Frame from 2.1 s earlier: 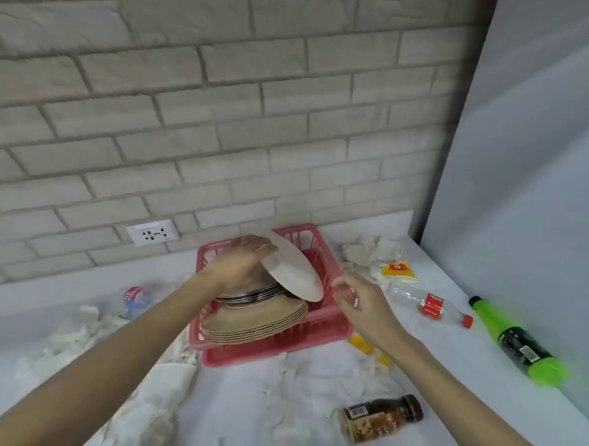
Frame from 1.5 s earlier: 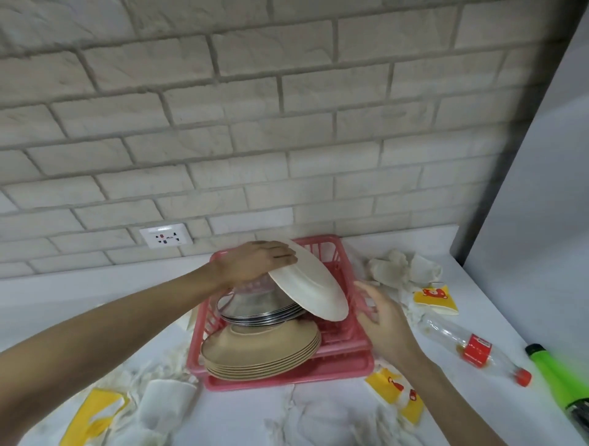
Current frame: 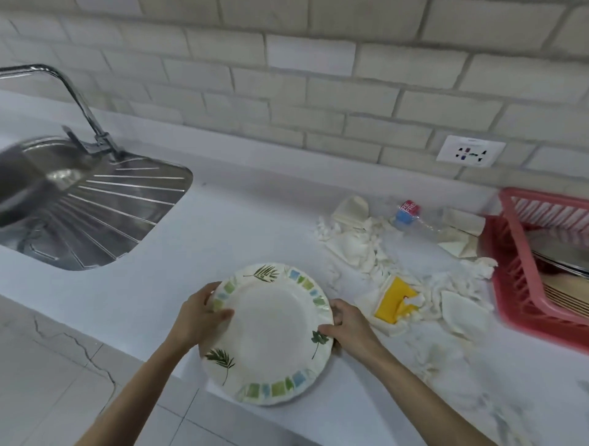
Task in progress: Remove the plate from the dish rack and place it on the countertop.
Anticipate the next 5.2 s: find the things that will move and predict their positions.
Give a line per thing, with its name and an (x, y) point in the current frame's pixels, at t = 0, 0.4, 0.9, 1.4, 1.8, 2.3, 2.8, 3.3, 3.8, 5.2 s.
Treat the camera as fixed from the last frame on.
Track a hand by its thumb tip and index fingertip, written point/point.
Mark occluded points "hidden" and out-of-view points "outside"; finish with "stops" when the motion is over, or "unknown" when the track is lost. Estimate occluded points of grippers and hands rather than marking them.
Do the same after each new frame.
white plate with leaf pattern: (269, 331) (272, 334) (269, 316) (269, 316) (269, 316) hidden hidden hidden hidden hidden
stack of steel plates: (561, 251) (561, 251) (561, 251) (561, 251) (561, 251) (581, 261) (576, 252) outside outside (287, 344)
left hand: (232, 314)/(229, 288) (232, 314)/(228, 297) (301, 297)/(315, 282) (515, 346)/(532, 348) outside (535, 269)/(560, 238) (548, 248)/(571, 224) outside/(579, 210) outside (247, 320)/(247, 288)
right hand: (320, 330)/(320, 313) (318, 331)/(321, 317) (374, 316)/(369, 314) outside outside outside outside outside outside (338, 323)/(340, 306)

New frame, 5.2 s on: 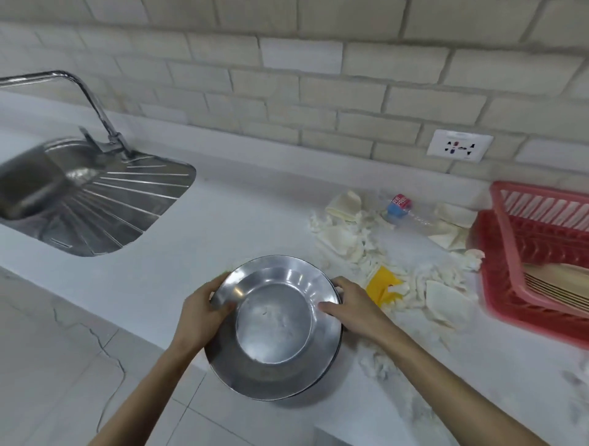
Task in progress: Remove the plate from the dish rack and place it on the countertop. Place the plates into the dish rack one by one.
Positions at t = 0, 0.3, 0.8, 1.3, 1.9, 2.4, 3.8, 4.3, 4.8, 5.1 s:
stack of steel plates: (274, 326) (259, 315) (258, 313) (248, 304) stops
stack of tan plates: (559, 287) (559, 287) (559, 287) (559, 287) (559, 287) (582, 302) (573, 260) (389, 325) (278, 333) (273, 328)
tan plate: hidden hidden hidden hidden hidden hidden hidden (435, 327) (276, 329) (263, 323)
left hand: (235, 301)/(236, 272) (222, 295)/(227, 272) (224, 295)/(218, 274) (316, 296)/(326, 285) (506, 354)/(526, 358) outside outside (403, 327)/(371, 301) (243, 328)/(221, 287) (232, 317)/(227, 283)
right hand: (319, 305)/(323, 290) (302, 297)/(306, 288) (301, 296)/(309, 291) (359, 300)/(353, 296) (588, 385)/(575, 380) outside outside (495, 323)/(496, 299) (325, 313)/(329, 286) (302, 315)/(316, 290)

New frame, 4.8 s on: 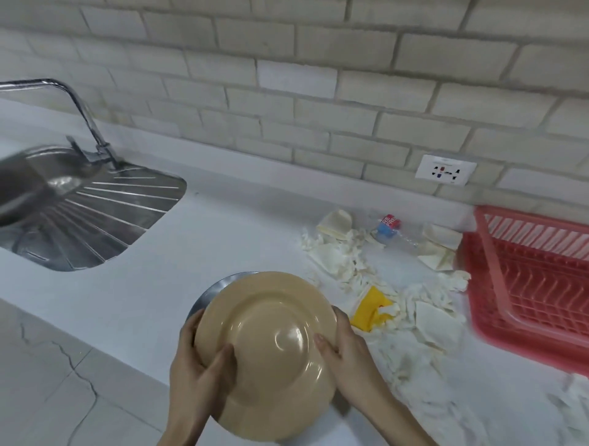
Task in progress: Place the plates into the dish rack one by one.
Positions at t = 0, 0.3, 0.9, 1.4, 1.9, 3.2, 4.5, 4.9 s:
stack of tan plates: (267, 355) (257, 349) (248, 344) (252, 322) stops
tan plate: (267, 353) (259, 347) (250, 345) (265, 321) (417, 297) (513, 260) (498, 254) (513, 245)
left hand: (234, 353)/(211, 309) (222, 340)/(218, 304) (208, 337)/(196, 298) (230, 307)/(219, 263) (399, 285)/(387, 245) (539, 313)/(518, 274) (554, 317)/(531, 280) (509, 309)/(505, 271)
right hand: (317, 335)/(321, 307) (293, 337)/(307, 311) (285, 326)/(302, 305) (312, 307)/(320, 285) (499, 296)/(499, 265) (572, 234)/(562, 224) (519, 254)/(540, 240) (539, 254)/(552, 223)

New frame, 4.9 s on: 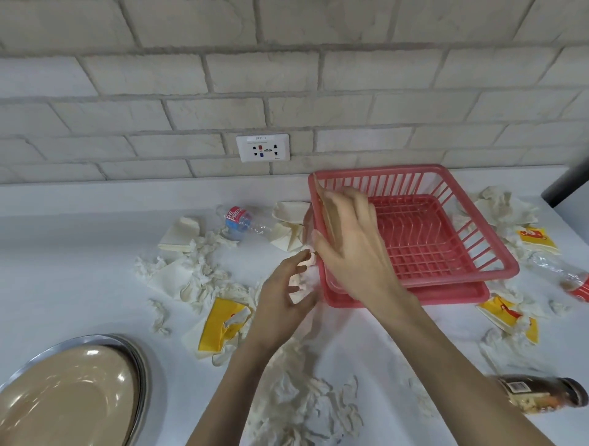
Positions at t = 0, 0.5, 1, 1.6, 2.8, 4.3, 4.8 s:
tan plate: (327, 213) (329, 226) stops
tan plate: (66, 398) (66, 398) (84, 427) (101, 382) (443, 286) (357, 234) (361, 224)
left hand: (319, 288)/(310, 250) (92, 390)/(104, 385) outside outside (347, 306)/(343, 288) (354, 285)/(334, 259) (323, 299)/(319, 274)
right hand: (316, 231)/(323, 194) (149, 365)/(168, 377) (105, 413)/(141, 417) (138, 367)/(165, 381) (474, 219)/(465, 230) (361, 190)/(369, 181) (337, 235)/(329, 212)

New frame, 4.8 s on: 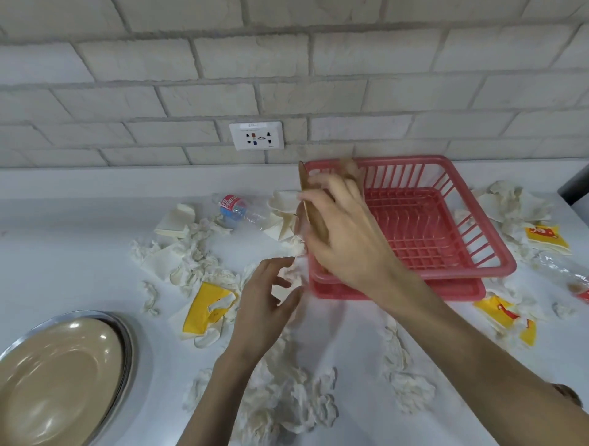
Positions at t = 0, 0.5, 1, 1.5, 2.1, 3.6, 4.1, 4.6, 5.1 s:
tan plate: (57, 382) (57, 382) (38, 404) (43, 395) (154, 297) (439, 213) (377, 213) (366, 220) (367, 226)
left hand: (300, 288)/(297, 262) (143, 362)/(153, 361) outside outside (121, 330)/(105, 296) (348, 304)/(363, 282) (348, 305)/(362, 288) (347, 304)/(361, 291) (348, 305)/(360, 294)
right hand: (309, 222)/(303, 199) (164, 346)/(173, 357) (90, 378)/(118, 382) (99, 367)/(125, 377) (183, 290)/(178, 249) (485, 178)/(474, 173) (391, 178)/(388, 165) (377, 192)/(373, 185) (368, 169)/(364, 179)

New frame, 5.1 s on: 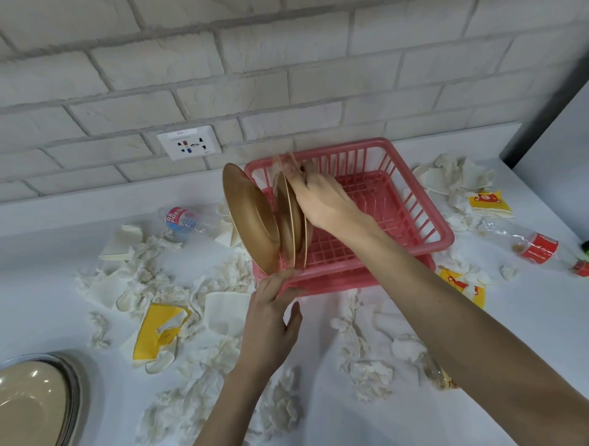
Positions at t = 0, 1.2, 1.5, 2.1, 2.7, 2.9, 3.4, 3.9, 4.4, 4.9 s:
tan plate: (304, 221) (305, 208) stops
tan plate: (29, 405) (29, 405) (29, 405) (22, 423) (212, 328) (276, 326) (373, 266) (335, 193) (315, 212) (312, 215)
left hand: (295, 304)/(306, 291) outside outside outside (170, 408)/(140, 392) (269, 402)/(243, 386) (379, 344)/(369, 318) (335, 314)/(332, 271) (330, 313)/(329, 275) (322, 302)/(329, 279)
right hand: (289, 164)/(294, 173) outside outside/(32, 436) outside/(18, 417) (217, 386)/(212, 301) (315, 388)/(313, 283) (479, 295)/(460, 191) (381, 173)/(381, 115) (330, 174)/(332, 130) (304, 176)/(310, 143)

